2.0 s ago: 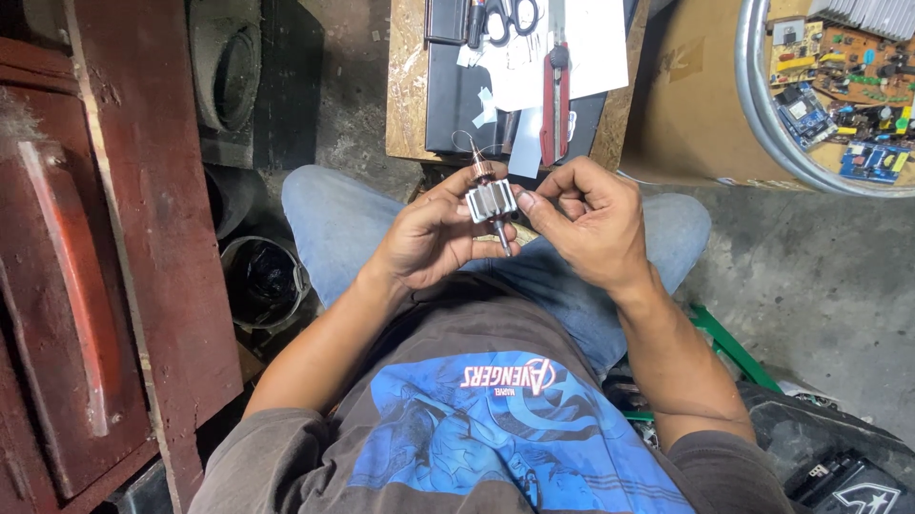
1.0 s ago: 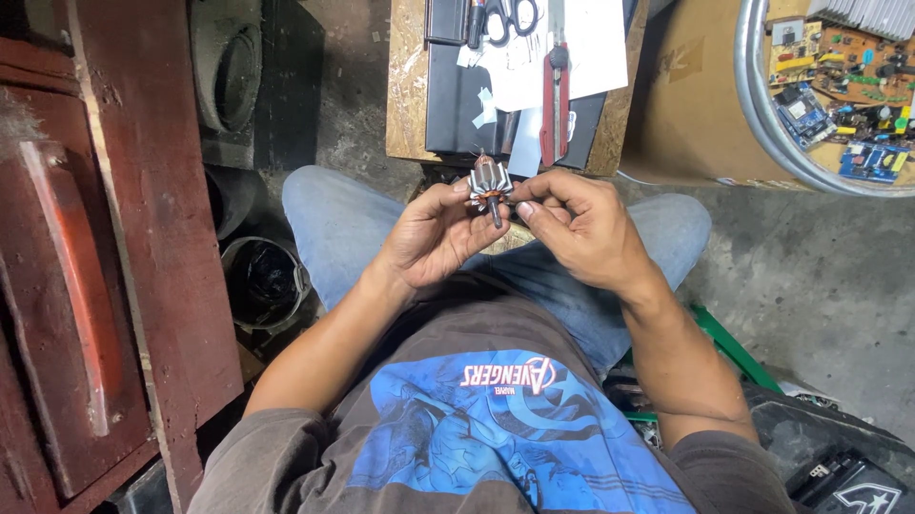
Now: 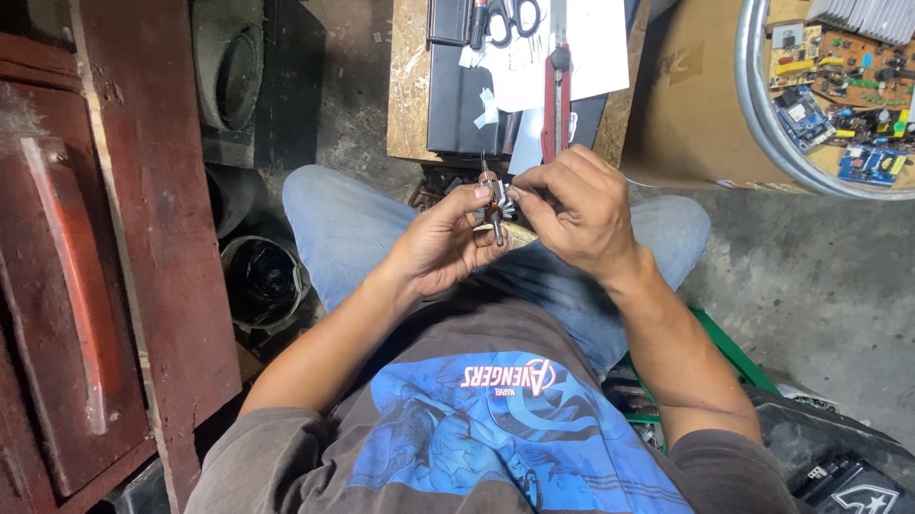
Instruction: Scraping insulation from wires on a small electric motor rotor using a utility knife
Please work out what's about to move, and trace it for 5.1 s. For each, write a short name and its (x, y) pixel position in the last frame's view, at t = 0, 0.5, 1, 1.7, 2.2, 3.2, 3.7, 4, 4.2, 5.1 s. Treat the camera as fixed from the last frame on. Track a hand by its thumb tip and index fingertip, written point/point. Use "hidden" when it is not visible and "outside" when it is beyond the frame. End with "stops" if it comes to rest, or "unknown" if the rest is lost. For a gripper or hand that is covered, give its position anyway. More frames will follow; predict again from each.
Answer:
small electric motor rotor with copper wire: (492, 200) (495, 203) (496, 205) (496, 204) (490, 195) (468, 160) (472, 165) (470, 161) (469, 156) (469, 164)
left hand: (486, 189)/(491, 193) (482, 187)/(495, 202) (479, 184)/(500, 209) (479, 181)/(500, 206) (466, 184)/(494, 189) (441, 161)/(476, 154) (445, 170)/(477, 162) (443, 166)/(472, 162) stops
right hand: (513, 186)/(514, 183) (518, 179)/(522, 178) (517, 180)/(521, 176) (518, 170)/(520, 165) (522, 174)/(526, 171) (500, 244)/(501, 227) (502, 249)/(504, 227) (501, 249)/(504, 228) (495, 252)/(496, 230) (501, 221)/(518, 172)

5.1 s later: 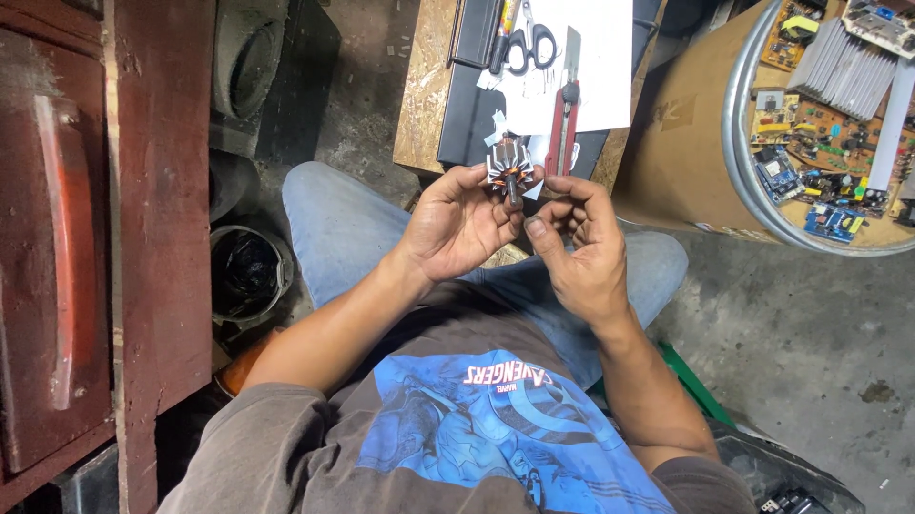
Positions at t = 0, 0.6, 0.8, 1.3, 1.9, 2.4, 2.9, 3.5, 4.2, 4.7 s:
small electric motor rotor with copper wire: (509, 164) (513, 167) (512, 167) (512, 169) (513, 170) (513, 178) (519, 188) (521, 192) (507, 168) (507, 162)
left hand: (481, 164)/(508, 166) (484, 168)/(506, 167) (483, 168)/(505, 168) (481, 167)/(506, 171) (483, 170)/(509, 174) (489, 172)/(514, 180) (495, 175)/(518, 185) (499, 177)/(518, 185) (480, 164)/(501, 170) (478, 160)/(497, 166)
right hand: (532, 222)/(553, 178) (551, 195)/(540, 158) (550, 194)/(541, 157) (549, 193)/(534, 164) (550, 190)/(534, 156) (545, 191)/(522, 161) (549, 191)/(512, 165) (554, 187)/(508, 177) (497, 264)/(508, 243) (499, 241)/(531, 218)

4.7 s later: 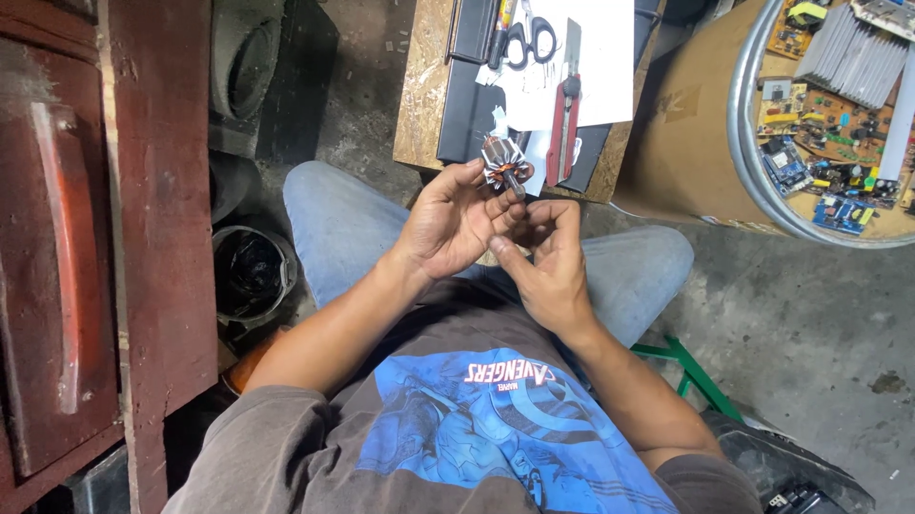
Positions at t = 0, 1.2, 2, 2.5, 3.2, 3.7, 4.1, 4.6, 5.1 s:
small electric motor rotor with copper wire: (505, 163) (514, 200) (516, 209) (517, 209) (522, 215) stops
left hand: (475, 161)/(494, 167) (500, 178)/(514, 194) (512, 186)/(525, 209) (513, 186)/(526, 209) (528, 217)/(525, 190) (521, 239)/(531, 186) (518, 240)/(535, 194) (514, 233)/(534, 192) (510, 231)/(530, 188)
right hand: (498, 242)/(530, 219) (549, 190)/(541, 183) (548, 169)/(541, 164) (548, 167)/(543, 163) (543, 182)/(544, 180) (559, 198)/(579, 206) (569, 195)/(591, 215) (565, 198)/(587, 216) (564, 198)/(584, 215)

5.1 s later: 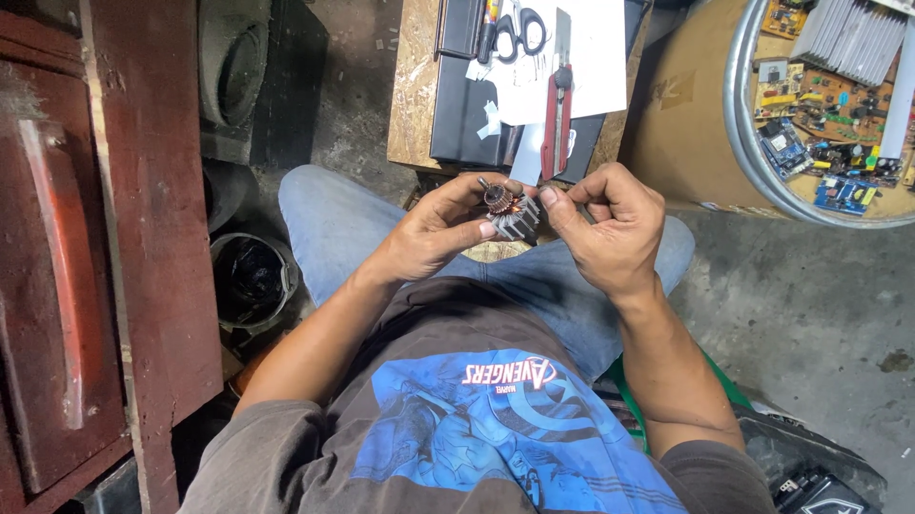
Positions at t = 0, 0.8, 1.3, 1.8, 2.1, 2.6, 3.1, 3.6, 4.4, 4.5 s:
small electric motor rotor with copper wire: (510, 211) (499, 179) (500, 179) (501, 194) (500, 206) (504, 208) (506, 210) (508, 218) stops
left hand: (495, 228)/(513, 184) (475, 196)/(504, 167) (475, 191)/(506, 171) (483, 184)/(501, 188) (489, 187)/(503, 201) (499, 194)/(503, 204) (502, 198)/(502, 203) (513, 228)/(506, 194) (498, 235)/(519, 190) (498, 234)/(519, 191)
right hand: (548, 192)/(570, 209) (539, 205)/(533, 194) (532, 208)/(525, 196) (525, 213)/(519, 206) (521, 198)/(516, 196) (529, 189)/(527, 185) (531, 189)/(530, 184) (529, 190)/(532, 188) (549, 184)/(567, 191) (548, 184)/(567, 192)

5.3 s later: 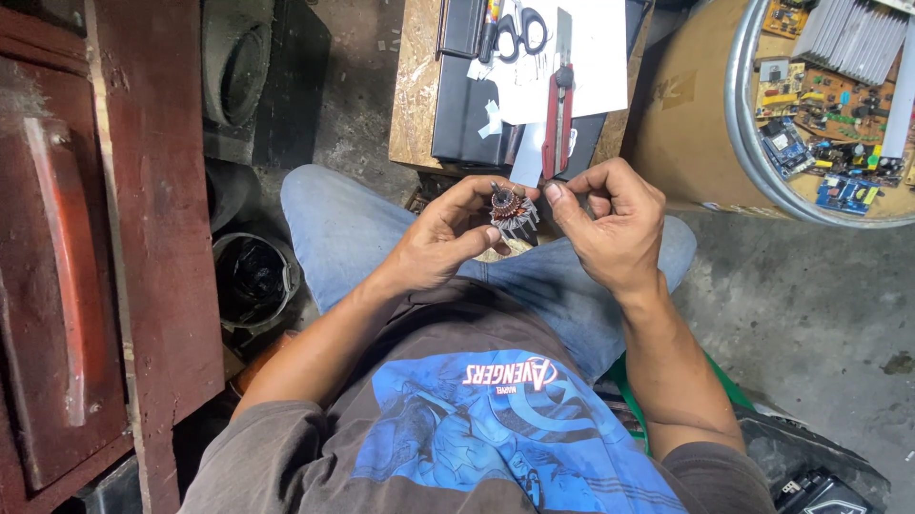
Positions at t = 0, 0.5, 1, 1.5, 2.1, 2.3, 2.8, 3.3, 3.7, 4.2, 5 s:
small electric motor rotor with copper wire: (512, 213) (494, 183) (499, 180) (498, 197) (500, 201) (500, 201) (506, 210) stops
left hand: (496, 233)/(516, 187) (469, 197)/(498, 156) (474, 192)/(496, 170) (487, 189)/(493, 187) (499, 192)/(494, 192) (500, 192)/(495, 192) (512, 213)/(503, 191) (504, 227)/(508, 183) (500, 232)/(514, 183) stops
right hand: (552, 188)/(570, 195) (534, 209)/(528, 202) (532, 217)/(527, 203) (524, 207)/(518, 205) (526, 191)/(531, 186) (527, 189)/(532, 187) (529, 186)/(537, 183) (535, 185)/(550, 189) (548, 185)/(569, 193) stops

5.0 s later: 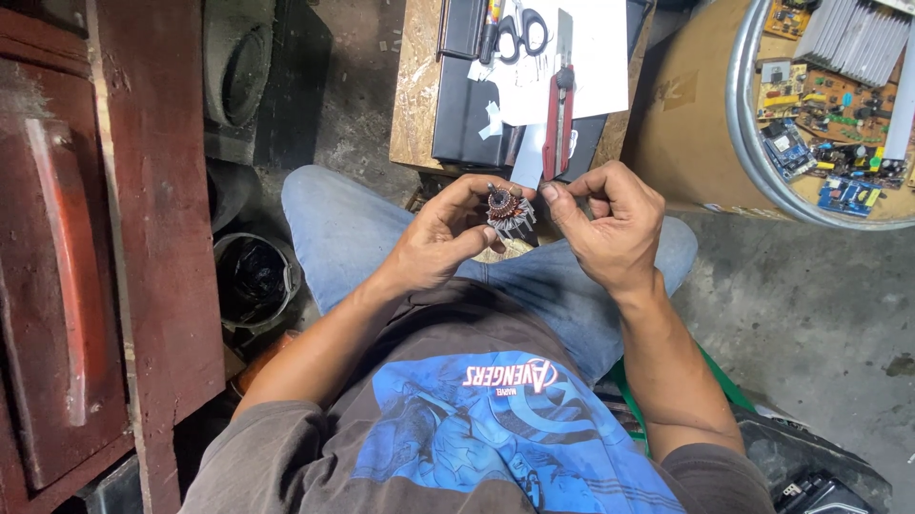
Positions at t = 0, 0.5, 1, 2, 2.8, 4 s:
small electric motor rotor with copper wire: (509, 213) (496, 191) (496, 184) (506, 164) (512, 183) (521, 216)
left hand: (493, 231)/(514, 187) (474, 204)/(502, 163) (469, 198)/(500, 168) (490, 173)/(494, 144) (507, 172)/(513, 175) (525, 219)/(523, 189)
right hand: (548, 186)/(571, 198) (538, 202)/(541, 200) (526, 217)/(522, 205) (539, 215)/(531, 208) (542, 204)/(533, 201) (542, 181)/(547, 176)

